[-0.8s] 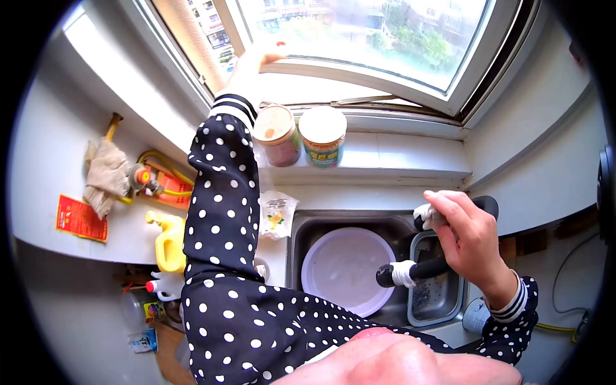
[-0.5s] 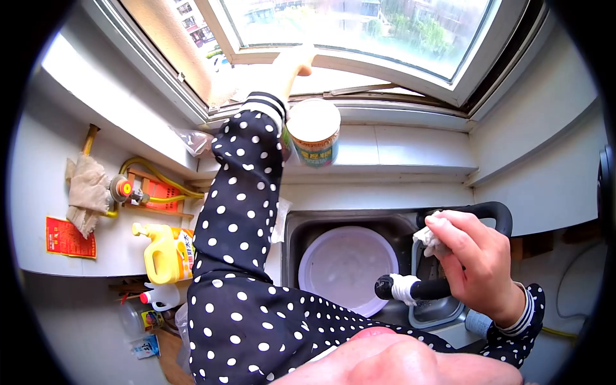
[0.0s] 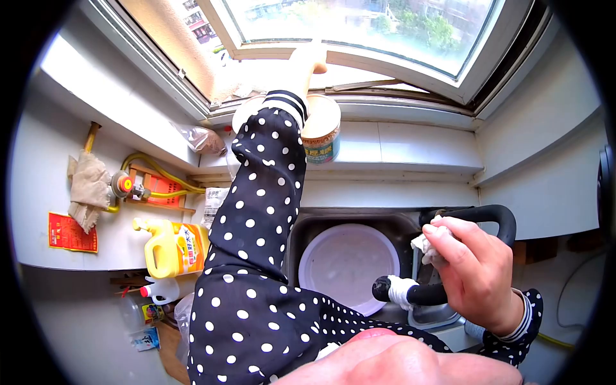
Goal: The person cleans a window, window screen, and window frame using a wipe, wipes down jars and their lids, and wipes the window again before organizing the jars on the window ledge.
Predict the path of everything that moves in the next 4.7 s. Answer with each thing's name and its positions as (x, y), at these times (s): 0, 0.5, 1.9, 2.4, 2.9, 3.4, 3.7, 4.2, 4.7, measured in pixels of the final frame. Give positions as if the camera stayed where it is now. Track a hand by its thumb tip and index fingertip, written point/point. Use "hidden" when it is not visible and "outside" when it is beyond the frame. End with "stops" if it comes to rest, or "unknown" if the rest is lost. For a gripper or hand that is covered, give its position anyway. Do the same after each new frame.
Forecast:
crumpled white wipe: (429, 246) (436, 236) (291, 368) (278, 355) (267, 342) (270, 341) stops
white-framed glass window sash: (364, 26) outside stops
clear plastic cup: hidden hidden (230, 203) (230, 203) (231, 174) (210, 189) (208, 184) (215, 145) (217, 147)
left hand: (321, 75)/(320, 65) (318, 71)/(316, 65) (290, 371)/(286, 362) (272, 357)/(272, 353) (264, 344)/(263, 338) (267, 343)/(266, 336) stops
right hand: (439, 254)/(432, 228) (447, 241)/(449, 214) (295, 369)/(294, 359) (261, 259)/(241, 245) (245, 189)/(224, 192) (222, 198)/(206, 171) (215, 199)/(212, 162) (214, 161)/(230, 131) (219, 185)/(224, 175)

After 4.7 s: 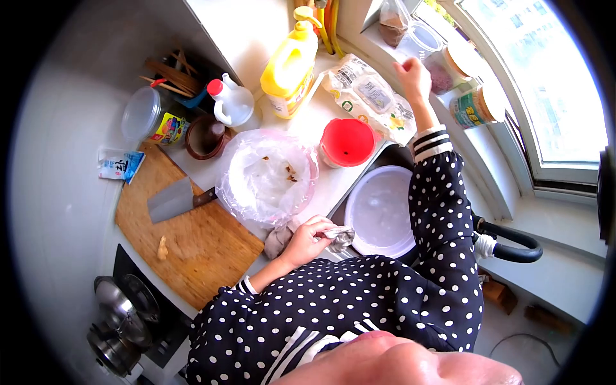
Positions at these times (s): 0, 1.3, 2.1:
crumpled white wipe: (340, 237) (343, 238) (515, 135)
white-framed glass window sash: (545, 85) (566, 101) (576, 142)
left hand: (333, 238)/(339, 231) (337, 240)/(344, 231) (502, 179)/(517, 153)
right hand: (392, 66)/(402, 65) (477, 29)/(474, 18) (524, 136)/(526, 127)

